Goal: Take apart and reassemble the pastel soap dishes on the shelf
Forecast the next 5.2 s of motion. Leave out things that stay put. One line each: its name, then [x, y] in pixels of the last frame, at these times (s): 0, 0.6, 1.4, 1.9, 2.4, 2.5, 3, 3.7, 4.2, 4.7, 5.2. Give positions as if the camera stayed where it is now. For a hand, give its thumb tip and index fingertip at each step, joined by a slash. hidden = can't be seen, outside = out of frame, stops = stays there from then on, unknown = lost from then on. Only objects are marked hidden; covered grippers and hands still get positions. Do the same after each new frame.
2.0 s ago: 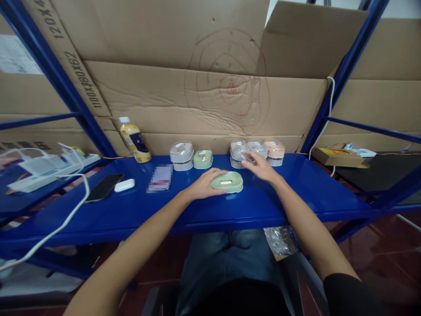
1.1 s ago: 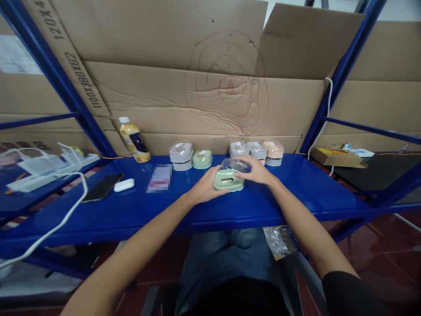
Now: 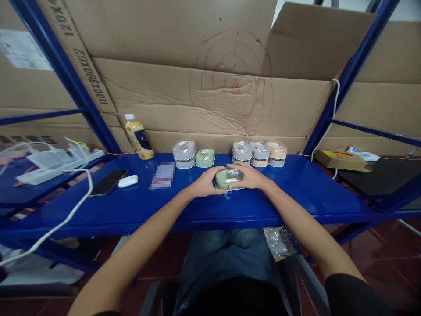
green soap dish: [229, 180] [224, 164] [224, 157] stops
green soap dish: [205, 158] [205, 158] [219, 180] [231, 183] [214, 155] [222, 164] [231, 179] [218, 181] [207, 158] stops
grey soap dish: [184, 151] [184, 151] [184, 151] [184, 151] [184, 151] [184, 151] [184, 151] [184, 151] [184, 151] [187, 149] [230, 181]
clear soap dish lid: [230, 176] [224, 159] [224, 153] stops
clear soap dish lid: [205, 154] [205, 154] [219, 175] [246, 162] [249, 154] [249, 154] [233, 173] [218, 176] [207, 154] stops
cream soap dish base: hidden hidden hidden [234, 186] [234, 186] [234, 186] [234, 186] [221, 193] hidden hidden hidden
left hand: [227, 193]/[226, 168] [223, 173]/[221, 166] [226, 200]/[224, 183] [229, 193]/[229, 169] [210, 165]/[214, 166] [216, 173]/[218, 170] [231, 191]/[223, 162] [215, 192]/[211, 175] [211, 166]/[207, 160] [193, 152]/[180, 144] [227, 193]/[229, 167]
right hand: [228, 190]/[225, 166] [241, 162]/[240, 159] [230, 183]/[228, 165] [239, 171]/[237, 157] [246, 156]/[246, 151] [246, 157]/[246, 150] [232, 189]/[223, 169] [228, 184]/[225, 167] [232, 174]/[231, 167] [231, 174]/[231, 169] [231, 192]/[226, 163]

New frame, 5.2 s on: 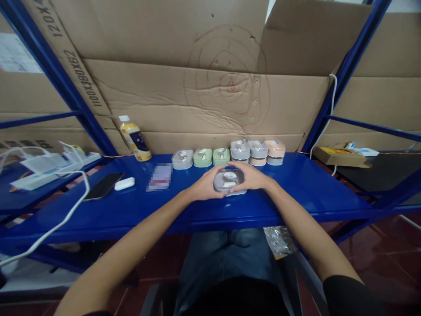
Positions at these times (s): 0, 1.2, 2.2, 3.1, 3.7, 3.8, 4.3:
clear soap dish lid: [230, 176] [242, 165] [232, 178] stops
left hand: [226, 193]/[227, 166] [226, 192]/[226, 171] [232, 201]/[227, 162] [227, 198]/[231, 166] [229, 198]/[225, 163] [229, 198]/[226, 165] [227, 194]/[227, 168]
right hand: [230, 191]/[225, 162] [237, 177]/[234, 160] [231, 194]/[222, 175] [232, 194]/[224, 172] [232, 193]/[228, 171] [232, 194]/[227, 170] [233, 192]/[224, 167]

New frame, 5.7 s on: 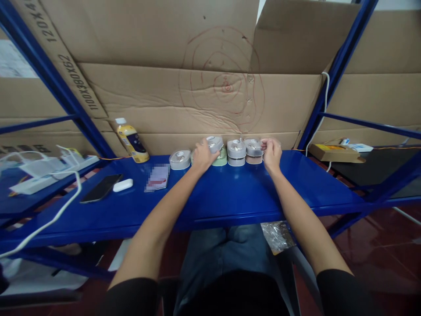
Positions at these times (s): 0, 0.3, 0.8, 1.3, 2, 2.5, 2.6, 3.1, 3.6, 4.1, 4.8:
grey soap dish: [180, 160] [180, 160] [182, 158] [176, 148] [221, 182] [222, 181] [220, 173] [212, 163] [221, 180] stops
clear soap dish lid: hidden hidden hidden hidden [222, 178] [252, 147] [252, 146] [251, 144] [224, 176] stops
left hand: [218, 152]/[206, 142] [226, 152]/[213, 143] [189, 159]/[180, 151] [186, 155]/[171, 143] [221, 200]/[221, 168] [219, 188]/[222, 181] [216, 180]/[219, 175] [209, 173]/[210, 168] [223, 195]/[216, 164] [224, 193]/[218, 169] [222, 193]/[218, 165]
right hand: [270, 137]/[261, 143] [265, 139]/[257, 146] [262, 141]/[256, 149] [260, 140]/[255, 149] [221, 196]/[215, 168] [248, 149]/[248, 144] [250, 146]/[250, 143] [250, 145]/[250, 143] [224, 192]/[216, 168] [223, 193]/[215, 169] [224, 190]/[219, 167]

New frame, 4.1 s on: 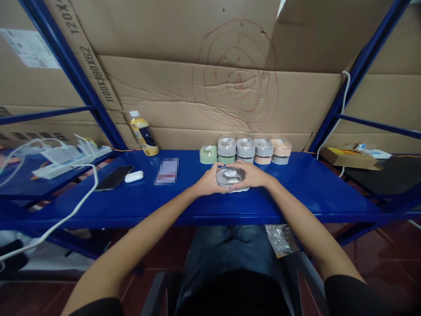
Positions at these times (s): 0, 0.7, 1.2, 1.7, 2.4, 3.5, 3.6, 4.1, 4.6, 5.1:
grey soap dish: [230, 177] [232, 178] [232, 178] [204, 137] [209, 146] stops
peach soap dish: [282, 147] [282, 147] [282, 147] [282, 147] [281, 147] [283, 145] [287, 141] [237, 163] [237, 174] [236, 178]
clear soap dish lid: hidden hidden hidden hidden hidden hidden hidden [236, 156] [237, 169] [240, 168]
left hand: [232, 191]/[226, 167] [229, 192]/[226, 163] [226, 190]/[228, 166] [209, 143]/[194, 136] [205, 144]/[200, 141] [202, 143]/[197, 144] [202, 142]/[197, 141] [231, 173]/[226, 152] [235, 189]/[231, 162] [235, 189]/[234, 162]
right hand: [231, 191]/[223, 166] [232, 189]/[228, 165] [241, 163]/[237, 156] [290, 145]/[296, 144] [273, 153]/[293, 144] [276, 151]/[290, 140] [280, 147]/[296, 136] [249, 174]/[243, 150] [244, 185]/[237, 163] [238, 180]/[236, 160]

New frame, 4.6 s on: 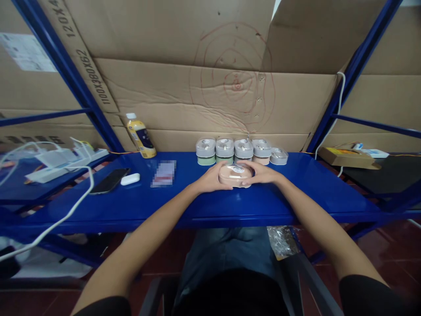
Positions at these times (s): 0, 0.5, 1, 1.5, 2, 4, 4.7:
peach soap dish: [235, 175] [234, 178] [230, 170] [219, 167] [232, 175] [289, 153] [279, 154]
clear soap dish lid: [236, 170] [238, 169] [260, 166] [260, 171] [248, 165] hidden hidden
left hand: [233, 190]/[229, 163] [234, 190]/[233, 163] [227, 174]/[228, 173] [214, 173]/[216, 172] [232, 185]/[231, 169] [226, 185]/[225, 179] [227, 184]/[226, 179]
right hand: [243, 186]/[236, 164] [237, 181]/[235, 161] [254, 170]/[255, 168] [260, 182]/[259, 170] [242, 177]/[238, 159] [292, 149]/[297, 152] [275, 149]/[284, 144]

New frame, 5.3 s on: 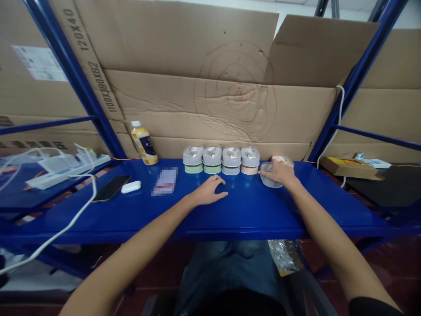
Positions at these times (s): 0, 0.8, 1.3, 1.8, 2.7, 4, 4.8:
grey soap dish: [270, 175] [225, 178] [221, 167] [220, 154] [218, 159] [233, 168] [235, 172]
clear soap dish lid: hidden [235, 184] [245, 180] [251, 178] [258, 174] [253, 175] [241, 187]
cream soap dish base: hidden [236, 201] [227, 185] [227, 185] [227, 185] [227, 185] hidden
left hand: [228, 194]/[227, 186] [231, 204]/[227, 173] [222, 194]/[224, 186] [213, 178]/[217, 177] [219, 183]/[219, 177] [232, 194]/[230, 183] [237, 207]/[232, 177]
right hand: [259, 171]/[272, 164] [235, 200]/[230, 176] [241, 188]/[242, 171] [251, 188]/[250, 171] [257, 180]/[256, 166] [250, 185]/[252, 165] [242, 204]/[234, 179]

